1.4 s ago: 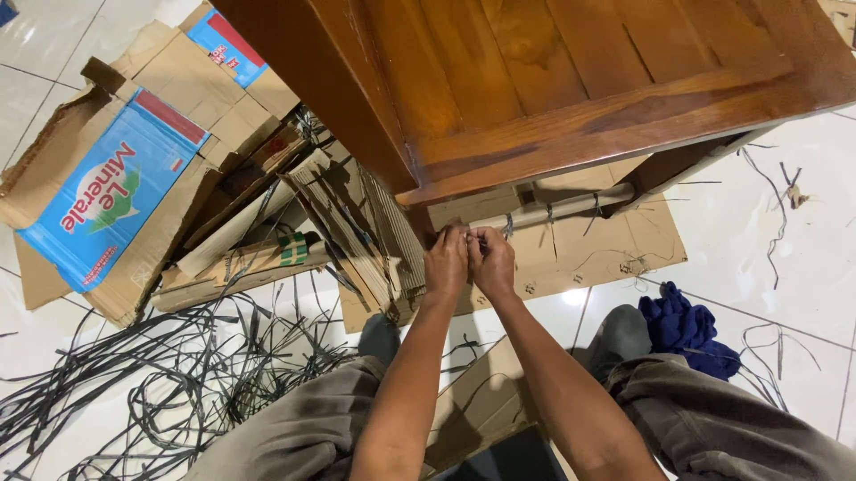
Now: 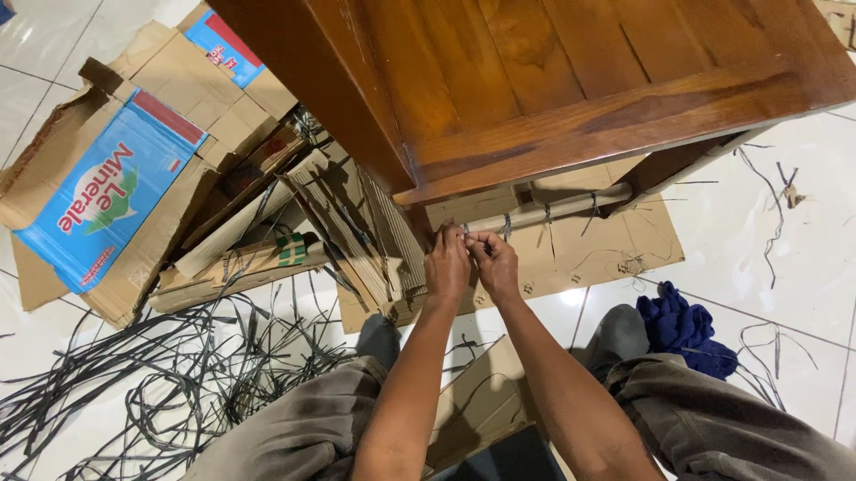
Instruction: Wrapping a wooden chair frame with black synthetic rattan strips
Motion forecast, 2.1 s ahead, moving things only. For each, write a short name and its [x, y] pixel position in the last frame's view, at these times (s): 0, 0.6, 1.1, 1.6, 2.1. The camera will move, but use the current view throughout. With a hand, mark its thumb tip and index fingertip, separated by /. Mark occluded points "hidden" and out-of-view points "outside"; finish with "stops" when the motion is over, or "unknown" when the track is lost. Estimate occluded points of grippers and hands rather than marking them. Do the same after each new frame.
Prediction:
left hand: [459, 241]/[461, 236] [460, 241]/[455, 240] [458, 245]/[456, 242] [458, 281]/[463, 248] [475, 334]/[476, 324]
right hand: [468, 243]/[467, 239] [475, 256]/[473, 260] [475, 287]/[475, 291] [504, 341]/[506, 337] [506, 368]/[506, 363]

